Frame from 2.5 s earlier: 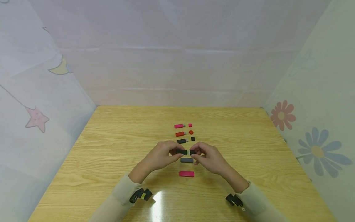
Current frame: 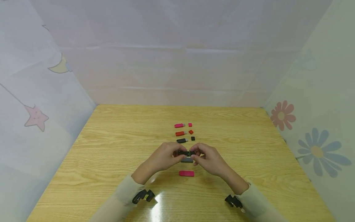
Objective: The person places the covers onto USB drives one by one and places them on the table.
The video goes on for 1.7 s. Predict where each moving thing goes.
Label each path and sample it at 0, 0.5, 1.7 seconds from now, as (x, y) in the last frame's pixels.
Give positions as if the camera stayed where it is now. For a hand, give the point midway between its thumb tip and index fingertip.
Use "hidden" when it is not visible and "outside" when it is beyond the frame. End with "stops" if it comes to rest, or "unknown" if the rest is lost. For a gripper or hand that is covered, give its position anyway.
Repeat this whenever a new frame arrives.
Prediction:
left hand: (190, 156) (190, 154) (187, 149)

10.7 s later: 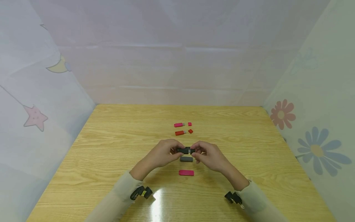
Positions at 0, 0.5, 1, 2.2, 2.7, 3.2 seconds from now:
dark gray rectangular USB drive: (184, 151) (185, 151) (185, 150) (185, 145) (185, 141) (185, 140)
dark gray square USB cap: (192, 151) (191, 151) (192, 150) (191, 144) (191, 141) (191, 140)
left hand: (187, 153) (188, 153) (189, 153) (189, 146) (188, 143) (189, 141)
right hand: (194, 153) (193, 153) (193, 152) (194, 146) (193, 142) (193, 140)

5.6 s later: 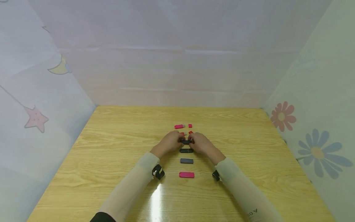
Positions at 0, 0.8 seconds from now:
left hand: (188, 143) (183, 136)
right hand: (193, 143) (196, 135)

